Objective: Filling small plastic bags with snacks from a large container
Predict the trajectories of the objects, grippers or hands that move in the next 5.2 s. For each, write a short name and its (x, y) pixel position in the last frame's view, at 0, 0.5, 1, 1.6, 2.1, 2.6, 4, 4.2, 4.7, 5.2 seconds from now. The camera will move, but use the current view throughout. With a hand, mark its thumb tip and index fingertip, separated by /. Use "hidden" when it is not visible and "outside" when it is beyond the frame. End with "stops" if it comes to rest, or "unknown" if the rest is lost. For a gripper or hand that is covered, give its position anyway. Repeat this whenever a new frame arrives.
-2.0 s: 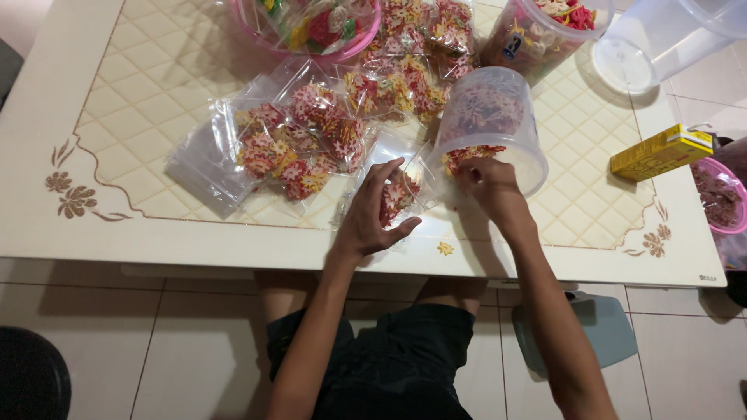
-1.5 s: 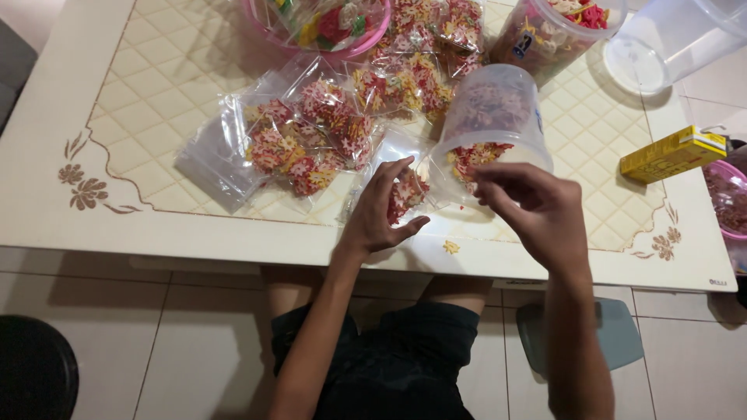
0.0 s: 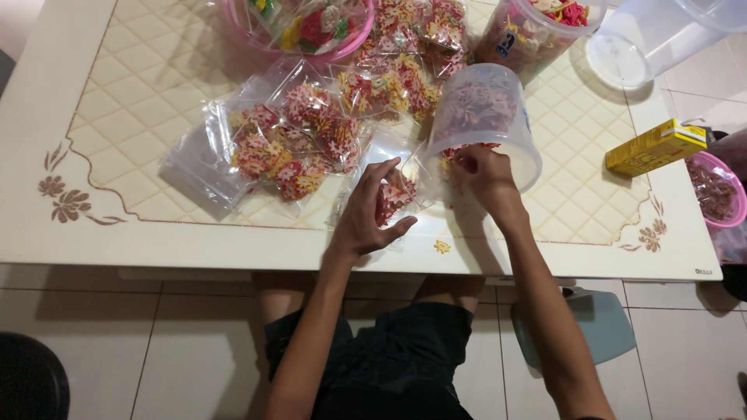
left hand: (416, 220)/(396, 158) (402, 213)/(399, 161) (400, 214)/(409, 172) (400, 209)/(410, 166) (402, 211)/(411, 166) (400, 210)/(409, 167) (398, 205)/(415, 185) (397, 206)/(408, 172) (407, 214)/(411, 173) (406, 212)/(411, 174)
right hand: (455, 170)/(456, 160) (462, 185)/(465, 171) (417, 175)/(412, 167) (456, 193)/(457, 163) (443, 176)/(445, 160) (455, 173)/(455, 166) (426, 160)/(421, 153) (456, 165)/(455, 149) (457, 175)/(455, 162) (459, 177)/(460, 164)

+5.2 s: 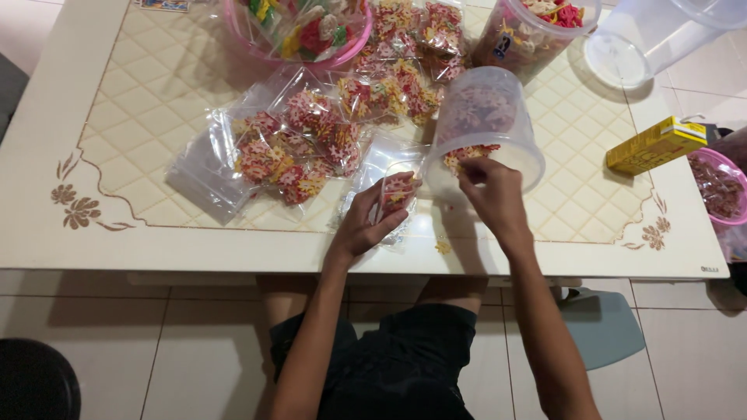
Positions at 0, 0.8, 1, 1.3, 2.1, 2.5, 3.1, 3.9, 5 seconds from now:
small clear bag of red and yellow snacks: (397, 192) (406, 195) (407, 194) (412, 211) (427, 260) (427, 291) (423, 297) (433, 300) (429, 296)
left hand: (406, 215)/(411, 177) (410, 217)/(416, 191) (407, 213)/(414, 180) (404, 226)/(419, 196) (416, 244)/(415, 247) (424, 274)/(424, 283) (407, 274)/(412, 281) (424, 288)/(419, 295) (412, 281)/(413, 285)
right hand: (458, 179)/(459, 166) (426, 180)/(421, 183) (443, 178)/(418, 172) (433, 213)/(432, 201) (459, 256)/(465, 254) (437, 287)/(460, 274) (441, 295)/(496, 310) (449, 307)/(513, 306) (445, 295)/(456, 284)

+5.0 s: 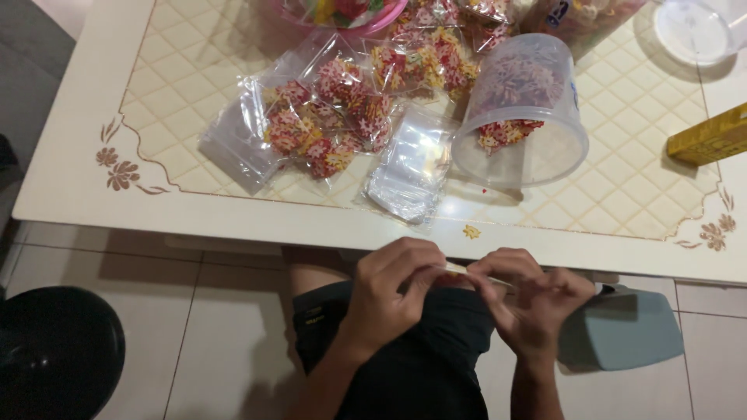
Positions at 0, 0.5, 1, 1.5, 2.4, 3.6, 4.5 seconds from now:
small clear bag of red and yellow snacks: (455, 278) (422, 47) (414, 40) hidden hidden hidden hidden
small empty clear plastic bag: hidden hidden hidden hidden hidden (420, 167) (450, 233)
left hand: (440, 261)/(441, 265) (397, 12)/(402, 8) (387, 42)/(369, 37) (407, 206)/(386, 178) (399, 196)/(385, 181) (396, 196)/(395, 178) (387, 200)/(369, 179)
right hand: (472, 278)/(485, 268) (450, 259)/(459, 240) (417, 196)/(425, 195) (425, 201)/(420, 195) (415, 205)/(412, 196) (429, 212)/(421, 208) (495, 274)/(481, 267)

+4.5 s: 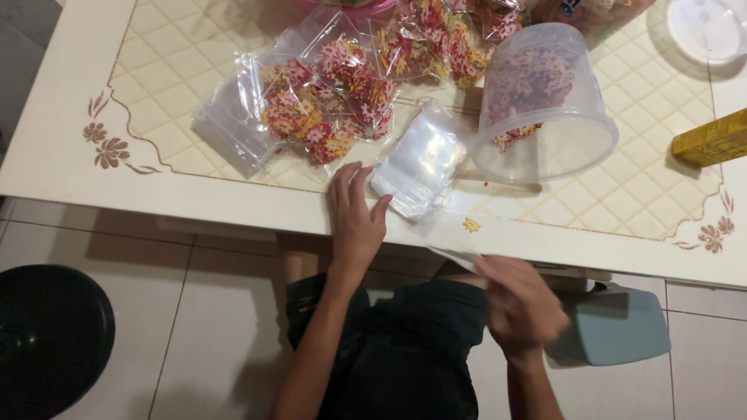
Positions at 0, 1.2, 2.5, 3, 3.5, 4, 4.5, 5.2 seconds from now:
small empty clear plastic bag: (453, 230) (428, 227) (422, 218) (426, 226) (425, 226) (419, 233) (428, 227) (450, 231)
left hand: (388, 193)/(370, 169) (435, 260)/(434, 259) (413, 234)/(413, 227) (411, 232)/(401, 245) (419, 244)/(412, 238) (399, 230)/(392, 248) (409, 221)/(401, 230) (438, 230)/(465, 182)
right hand: (497, 274)/(483, 266) (430, 261)/(440, 243) (416, 236)/(424, 235) (417, 240)/(431, 234) (410, 245)/(423, 249) (431, 248)/(430, 256) (444, 206)/(450, 207) (435, 214)/(445, 202)

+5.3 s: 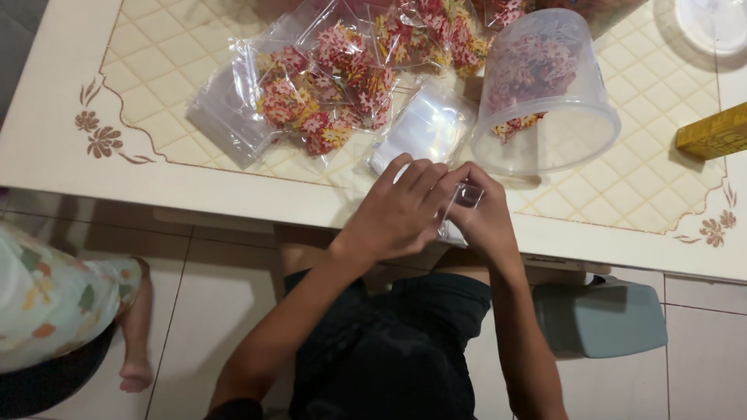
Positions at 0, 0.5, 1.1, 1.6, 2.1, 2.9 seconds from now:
small empty clear plastic bag: (455, 216) (458, 205) (449, 211) (451, 218) (427, 182) (450, 151)
left hand: (434, 219)/(458, 170) (432, 219)/(459, 162) (436, 217)/(451, 169) (443, 222)/(459, 179) (448, 211)/(451, 144) (472, 176)/(455, 108)
right hand: (435, 204)/(443, 185) (439, 190)/(463, 179) (445, 218)/(432, 219) (442, 227)/(439, 220) (512, 148)/(523, 121) (505, 125)/(513, 136)

